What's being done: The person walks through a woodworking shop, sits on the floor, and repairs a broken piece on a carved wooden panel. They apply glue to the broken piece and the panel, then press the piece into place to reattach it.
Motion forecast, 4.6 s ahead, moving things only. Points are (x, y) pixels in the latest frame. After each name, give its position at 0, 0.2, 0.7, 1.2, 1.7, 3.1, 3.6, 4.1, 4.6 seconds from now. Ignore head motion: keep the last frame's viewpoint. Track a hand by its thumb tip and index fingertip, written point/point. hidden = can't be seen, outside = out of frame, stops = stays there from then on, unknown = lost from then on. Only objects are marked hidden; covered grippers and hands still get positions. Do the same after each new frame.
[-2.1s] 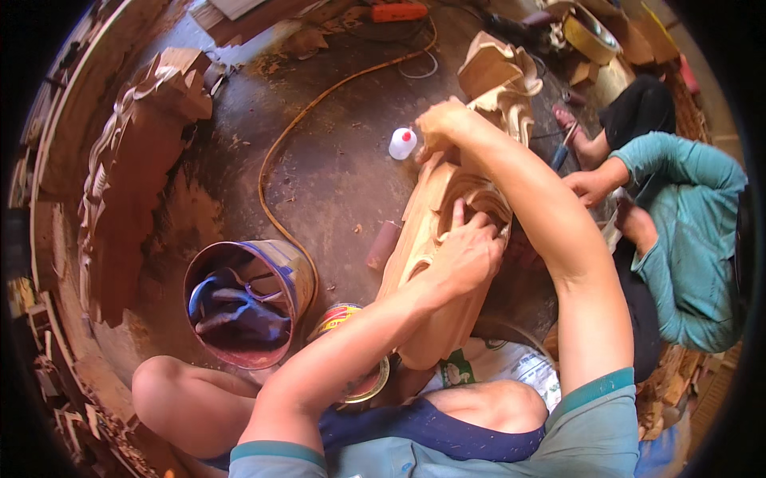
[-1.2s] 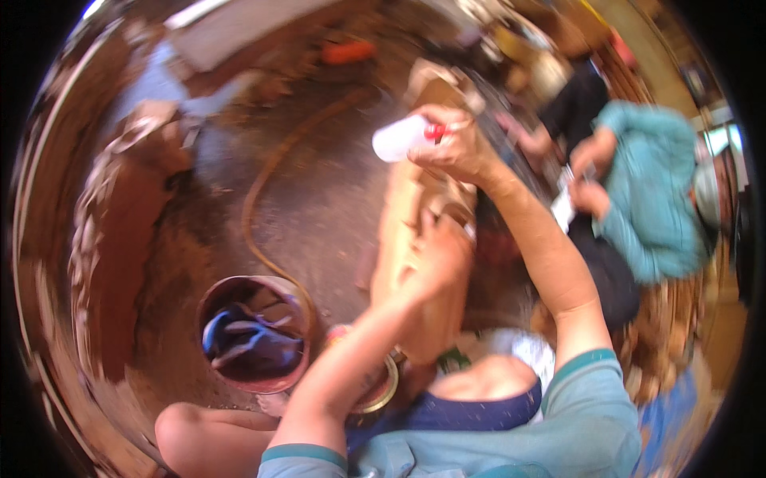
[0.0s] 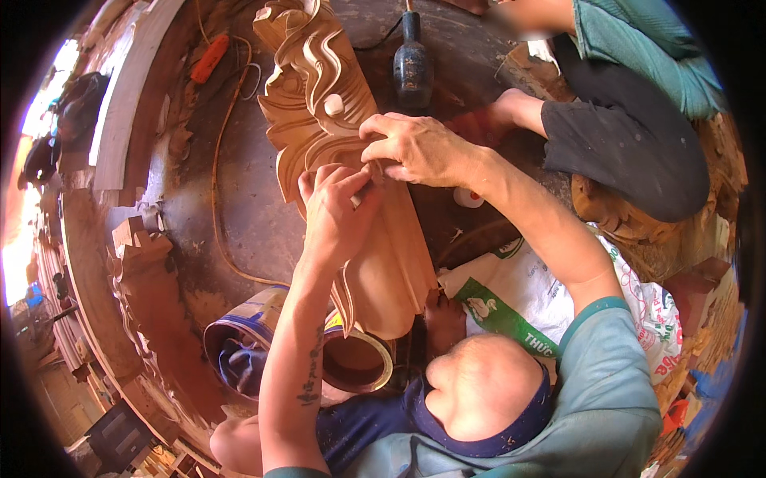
white glue bottle with red nozzle: (469, 196) (469, 196) (469, 196) hidden hidden (468, 198) (458, 184) (453, 139) (447, 134)
right hand: (387, 171)/(365, 158) (384, 171)/(367, 160) (435, 155)/(423, 117) (415, 165)/(399, 151) (383, 168)/(367, 160) (456, 206)/(475, 184) (452, 198)/(462, 165) (469, 147)/(449, 121) (473, 141)/(436, 112)

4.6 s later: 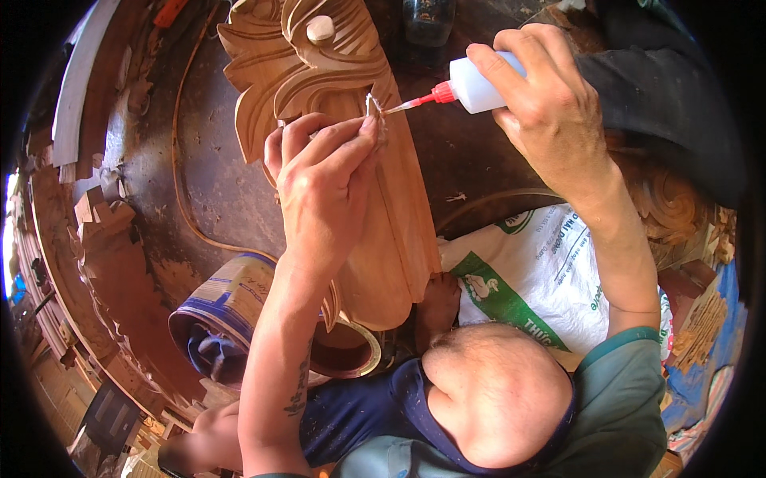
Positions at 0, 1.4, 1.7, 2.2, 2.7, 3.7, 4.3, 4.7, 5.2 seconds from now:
white glue bottle with red nozzle: (481, 82) (485, 98) (488, 104) (480, 150) (489, 156) (487, 135) (471, 99) (473, 103) (481, 133)
right hand: (511, 97)/(476, 51) (512, 112)/(481, 65) (512, 117)/(482, 71) (489, 170)/(492, 136) (492, 179)/(502, 146) (505, 151)/(507, 121) (500, 119)/(491, 81) (509, 124)/(493, 80) (509, 154)/(499, 110)

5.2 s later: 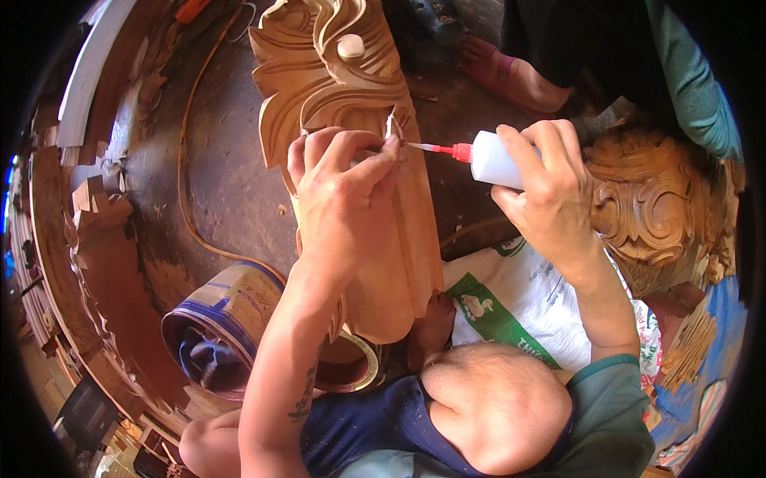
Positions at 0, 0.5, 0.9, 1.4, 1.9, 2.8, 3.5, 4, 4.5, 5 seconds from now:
white glue bottle with red nozzle: (496, 159) (492, 160) (512, 160) (502, 164) stops
left hand: (390, 166)/(397, 152) (385, 167)/(392, 147) (389, 167)/(390, 139) (392, 165)/(388, 143) (361, 139)/(354, 115) (357, 162)/(374, 104) (364, 158)/(383, 104) (373, 157)/(388, 104) (381, 149)/(378, 96) (234, 446)/(199, 425)
right hand: (512, 180)/(507, 139) (504, 180)/(510, 143) (500, 165)/(517, 149) (486, 224)/(519, 205) (396, 183)/(408, 174) (386, 171)/(398, 171) (391, 166)/(401, 168) (393, 166)/(405, 165) (431, 181)/(435, 181) (488, 336)/(482, 313)

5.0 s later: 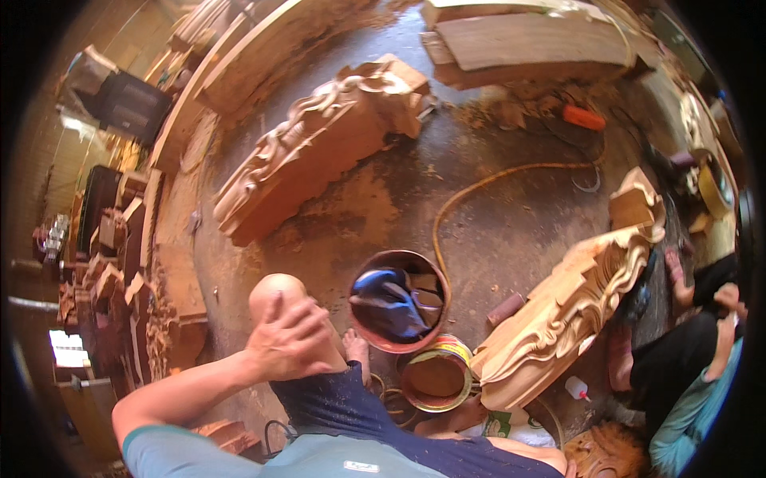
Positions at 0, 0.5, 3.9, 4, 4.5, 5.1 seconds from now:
left hand: (333, 359)/(329, 319) (293, 449)/(296, 414) (129, 146)/(133, 153) (130, 144)/(134, 151) (143, 120)/(144, 127) (152, 86)/(156, 92)
right hand: (543, 435)/(543, 427) outside (162, 2)/outside (169, 16)/(179, 8) (188, 66)/(192, 70) (169, 14)/(175, 13)

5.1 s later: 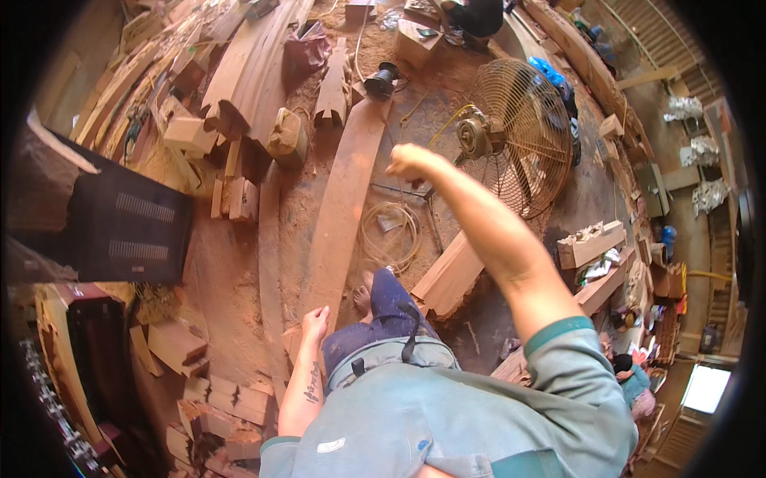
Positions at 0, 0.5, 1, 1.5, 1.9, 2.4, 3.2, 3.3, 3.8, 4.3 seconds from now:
dark electric wood router: (382, 81) (382, 81) (382, 81) (382, 81) (382, 81) (382, 81) (382, 87) (390, 86) (463, 132) (459, 162)
left hand: (328, 306)/(325, 308) (314, 375)/(322, 380) (314, 246)/(310, 249) (302, 260)/(306, 272) (292, 138)/(284, 152) (323, 135)/(301, 130) (329, 142)/(309, 127) stops
right hand: (389, 173)/(398, 173) (398, 242)/(396, 233) (280, 208)/(271, 208) (369, 140)/(370, 151) (397, 122)/(400, 129) (390, 71)/(396, 73) (391, 82)/(391, 84) (407, 84)/(402, 81) (466, 134)/(466, 138) (457, 162)/(455, 163)

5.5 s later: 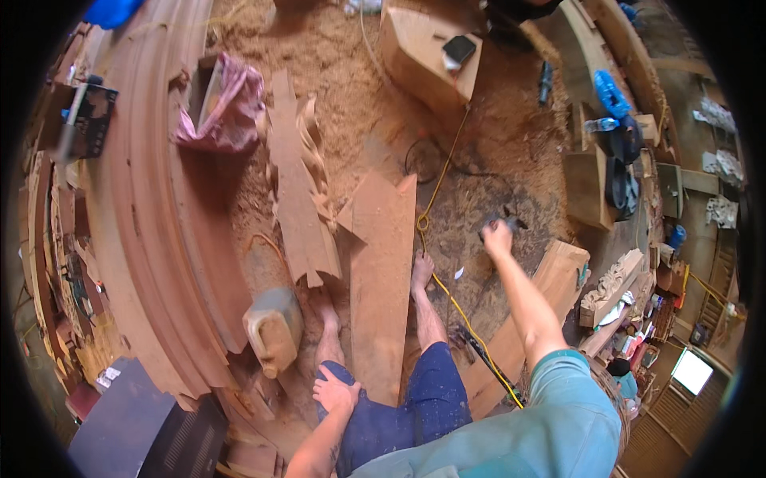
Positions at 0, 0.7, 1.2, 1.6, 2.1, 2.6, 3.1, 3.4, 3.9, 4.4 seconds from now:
left hand: (358, 385)/(317, 368) (256, 360)/(258, 359) (340, 454)/(340, 446) (327, 458)/(331, 451) (269, 438)/(272, 438) (307, 442)/(306, 431) outside/(353, 476) outside outside outside
right hand: (486, 229)/(494, 225) (463, 333)/(463, 321) (458, 319)/(463, 313) (423, 357)/(428, 347) (431, 443)/(433, 435) (437, 464)/(439, 457) (486, 432)/(488, 435) (473, 415)/(476, 412) (467, 441)/(469, 434) outside

